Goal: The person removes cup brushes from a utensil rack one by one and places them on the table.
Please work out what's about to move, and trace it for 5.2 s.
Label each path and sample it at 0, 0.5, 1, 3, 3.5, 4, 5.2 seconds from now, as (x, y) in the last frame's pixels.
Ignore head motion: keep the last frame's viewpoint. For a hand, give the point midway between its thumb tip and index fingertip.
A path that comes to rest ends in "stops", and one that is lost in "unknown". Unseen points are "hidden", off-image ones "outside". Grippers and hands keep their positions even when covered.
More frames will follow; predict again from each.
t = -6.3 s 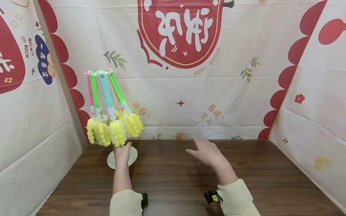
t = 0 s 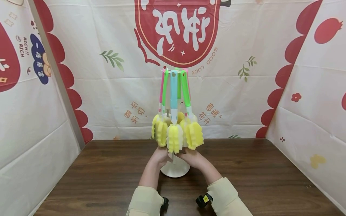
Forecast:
left hand: (180, 139) (185, 143) (185, 148) (151, 135) (145, 132) (142, 125) (161, 115)

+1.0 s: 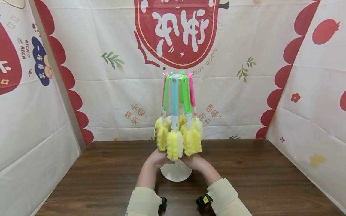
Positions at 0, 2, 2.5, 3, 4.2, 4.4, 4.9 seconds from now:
left hand: (185, 148) (151, 136) (145, 133) (142, 126) (161, 116) (164, 115) (168, 113)

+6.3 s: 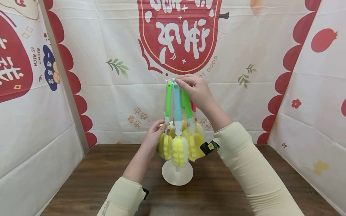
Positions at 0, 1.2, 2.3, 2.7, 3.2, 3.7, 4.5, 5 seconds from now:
left hand: (174, 124) (172, 128) (170, 126) (168, 125) (167, 124) (166, 123) (171, 119) (168, 118)

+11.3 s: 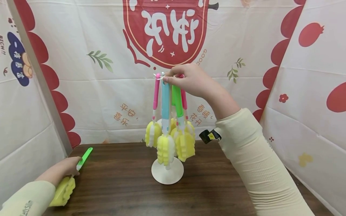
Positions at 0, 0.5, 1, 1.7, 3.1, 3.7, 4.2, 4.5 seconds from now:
white utensil rack with hanging cup brushes: (168, 130) (168, 130) (168, 130) (168, 130) (167, 127) (174, 122) stops
right hand: (170, 80) (170, 79) (170, 79) (169, 78) (167, 76) (172, 73) stops

